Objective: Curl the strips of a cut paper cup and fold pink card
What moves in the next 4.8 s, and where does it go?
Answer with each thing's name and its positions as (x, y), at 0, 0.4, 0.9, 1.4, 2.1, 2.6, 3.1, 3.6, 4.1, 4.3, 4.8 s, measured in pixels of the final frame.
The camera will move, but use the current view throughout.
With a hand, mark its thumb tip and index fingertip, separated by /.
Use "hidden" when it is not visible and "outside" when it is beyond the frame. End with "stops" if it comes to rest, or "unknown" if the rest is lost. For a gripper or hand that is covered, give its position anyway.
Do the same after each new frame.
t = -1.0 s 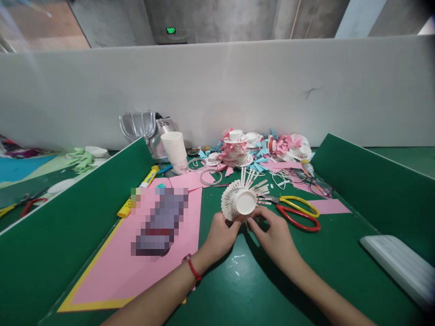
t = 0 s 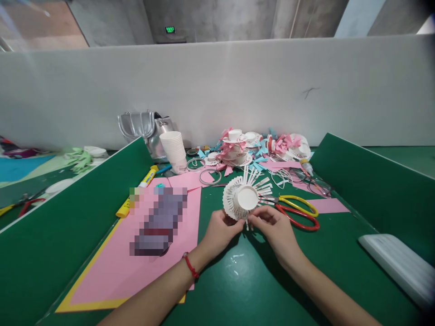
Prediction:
white paper cup cut into strips: (245, 197) (248, 196) (241, 194) (243, 195) (238, 194) (235, 194) (243, 199) (245, 198) (245, 198) (245, 197) (239, 195)
right hand: (248, 216)/(253, 217) (249, 215)/(257, 214) (249, 214)/(253, 215) (244, 219)/(248, 219) (244, 220)/(247, 220) (246, 226)/(243, 224) (250, 220)/(248, 224) (249, 217)/(254, 217) (249, 216)/(252, 218) stops

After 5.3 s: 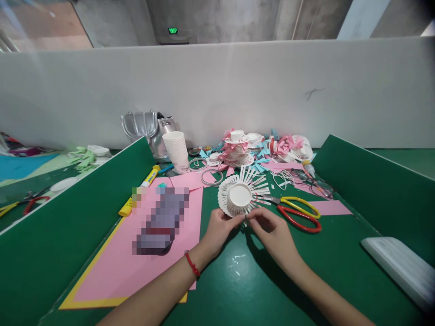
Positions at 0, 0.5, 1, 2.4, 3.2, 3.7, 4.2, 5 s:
white paper cup cut into strips: (240, 196) (240, 195) (236, 194) (245, 199) (249, 198) (247, 198) (246, 197) (241, 195)

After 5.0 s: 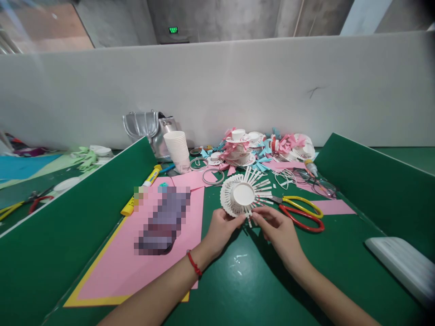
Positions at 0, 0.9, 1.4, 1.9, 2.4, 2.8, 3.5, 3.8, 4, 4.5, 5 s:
white paper cup cut into strips: (243, 195) (242, 194) (245, 212) (245, 212) (244, 212) (244, 211) (245, 211) (244, 211) (245, 211) (246, 208) (250, 200)
left hand: (249, 216)/(246, 218) (249, 215)/(245, 219) (235, 247)/(239, 259) (244, 249)/(255, 243) (245, 253)/(249, 247) (245, 254)/(252, 246) (243, 248)/(252, 244) (246, 246)/(251, 243) (243, 246)/(250, 244) (241, 246)/(252, 246) (256, 228)/(252, 230)
right hand: (253, 214)/(253, 213) (259, 211)/(263, 208) (258, 219)/(252, 220) (256, 227)/(254, 232) (255, 228)/(253, 233) (255, 226)/(254, 233) (255, 225)/(254, 231) (256, 227)/(255, 231) (254, 221)/(255, 220) (249, 215)/(249, 206) (255, 212)/(254, 200)

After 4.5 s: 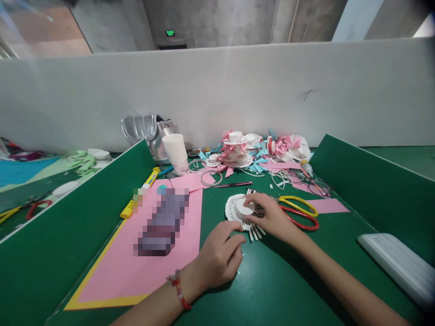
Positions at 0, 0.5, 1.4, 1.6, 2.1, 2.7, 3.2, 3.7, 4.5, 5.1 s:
white paper cup cut into strips: (243, 208) (246, 201) (243, 193) (246, 194) (244, 194) (243, 194) (242, 194) (241, 196) (239, 197) (234, 195)
left hand: (238, 246)/(249, 246) (252, 228)/(249, 230) (249, 212)/(248, 212) (252, 214)/(251, 208) (250, 213)/(249, 207) (251, 214)/(249, 206) (250, 213)/(250, 209) (250, 213)/(249, 210) (248, 212)/(246, 206) (244, 209)/(242, 203)
right hand: (247, 215)/(246, 207) (251, 212)/(250, 201) (252, 211)/(254, 199) (251, 212)/(256, 201) (251, 213)/(254, 203) (249, 216)/(254, 217) (249, 216)/(254, 218) (249, 218)/(251, 220) (249, 217)/(253, 219) (253, 219)/(248, 220)

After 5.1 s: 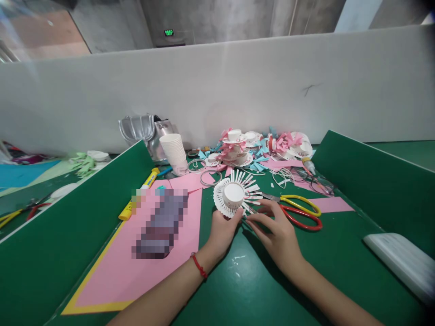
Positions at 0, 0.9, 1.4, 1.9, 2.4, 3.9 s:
white paper cup cut into strips: (234, 195) (237, 193) (242, 196) (245, 197) stops
left hand: (244, 209)/(242, 203) (246, 211)/(243, 215) (248, 213)/(248, 214) (250, 215)/(251, 214) (251, 215)/(251, 209) (250, 213)/(250, 213)
right hand: (253, 220)/(248, 220) (254, 218)/(249, 218) (253, 216)/(250, 218) (251, 214)/(252, 217) (251, 214)/(252, 217) (250, 214)/(256, 214)

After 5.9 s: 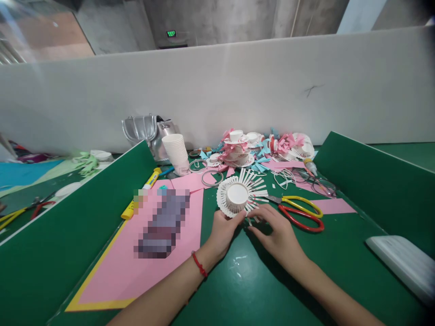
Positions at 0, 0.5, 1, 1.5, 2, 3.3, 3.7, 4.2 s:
white paper cup cut into strips: (237, 196) (236, 194) (241, 197) (245, 196) (247, 194) (245, 196) stops
left hand: (248, 212)/(247, 208) (246, 211)/(243, 213) (249, 214)/(249, 212) (256, 219)/(254, 211) (254, 216)/(254, 218) (255, 218)/(254, 214) stops
right hand: (251, 225)/(248, 220) (257, 220)/(251, 221) (257, 217)/(254, 217) (255, 214)/(258, 217) (256, 213)/(260, 215) (254, 216)/(256, 218) stops

